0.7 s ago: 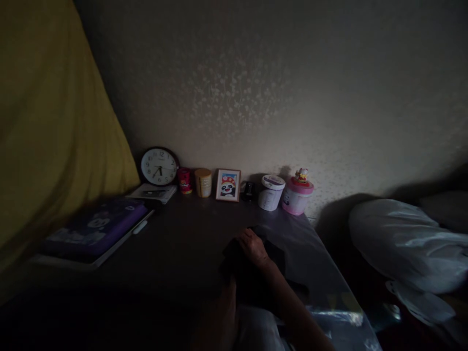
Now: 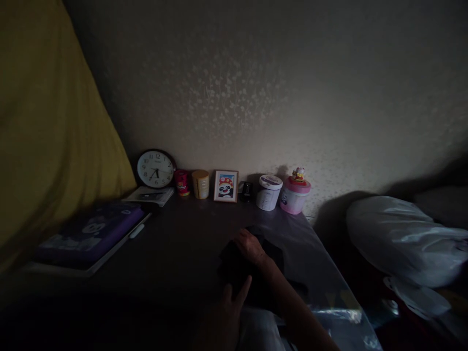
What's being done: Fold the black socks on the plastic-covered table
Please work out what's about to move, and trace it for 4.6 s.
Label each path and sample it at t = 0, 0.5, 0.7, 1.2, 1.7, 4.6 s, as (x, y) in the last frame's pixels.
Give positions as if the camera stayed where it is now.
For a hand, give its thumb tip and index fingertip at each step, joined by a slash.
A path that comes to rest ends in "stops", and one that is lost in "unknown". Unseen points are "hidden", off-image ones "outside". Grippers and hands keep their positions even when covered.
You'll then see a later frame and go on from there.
left hand: (229, 311)/(246, 277) (230, 310)/(239, 277) (229, 312)/(238, 278) (228, 311)/(234, 277) (236, 303)/(236, 275) unknown
right hand: (234, 239)/(231, 242) (248, 252)/(242, 249) (253, 234)/(249, 229) (263, 231)/(259, 227) (281, 258)/(277, 260) (249, 237)/(244, 235)

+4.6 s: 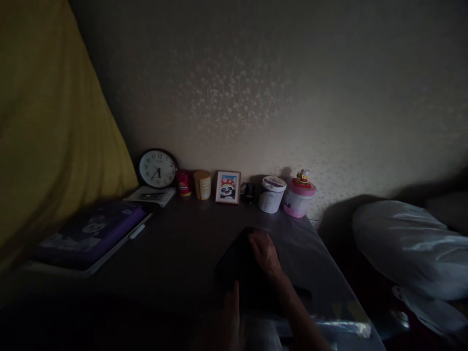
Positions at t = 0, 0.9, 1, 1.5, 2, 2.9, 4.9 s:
right hand: (251, 241)/(246, 239) (275, 243)/(271, 238) (285, 253)/(282, 249) (282, 262)/(278, 262) (287, 267)/(282, 261) (284, 272)/(278, 271) (237, 241)/(236, 236)

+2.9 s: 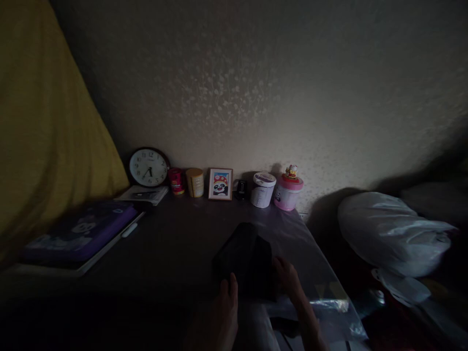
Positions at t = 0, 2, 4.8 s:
right hand: (275, 261)/(269, 261) (230, 234)/(229, 230) (259, 250)/(257, 246)

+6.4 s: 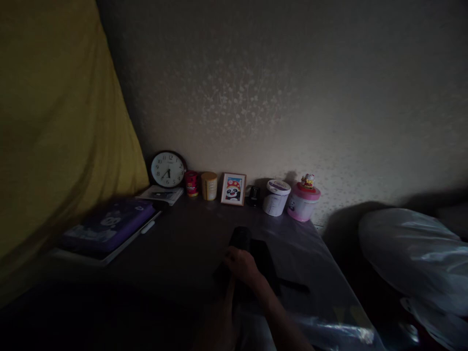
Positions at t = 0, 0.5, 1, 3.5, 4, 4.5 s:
right hand: (227, 258)/(224, 257) (238, 239)/(234, 237) (251, 234)/(248, 229) (235, 275)/(226, 263) (243, 239)/(238, 239) (269, 248)/(265, 251)

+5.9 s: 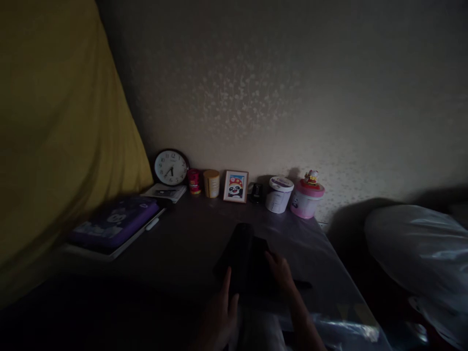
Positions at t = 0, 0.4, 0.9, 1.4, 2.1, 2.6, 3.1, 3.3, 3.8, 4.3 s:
right hand: (266, 253)/(264, 254) (255, 242)/(254, 241) (239, 242)/(236, 236) (233, 254)/(226, 251) (254, 231)/(251, 226) (265, 249)/(261, 254) (264, 249)/(261, 253) (266, 246)/(263, 250) (248, 235)/(245, 236) (238, 250)/(235, 242)

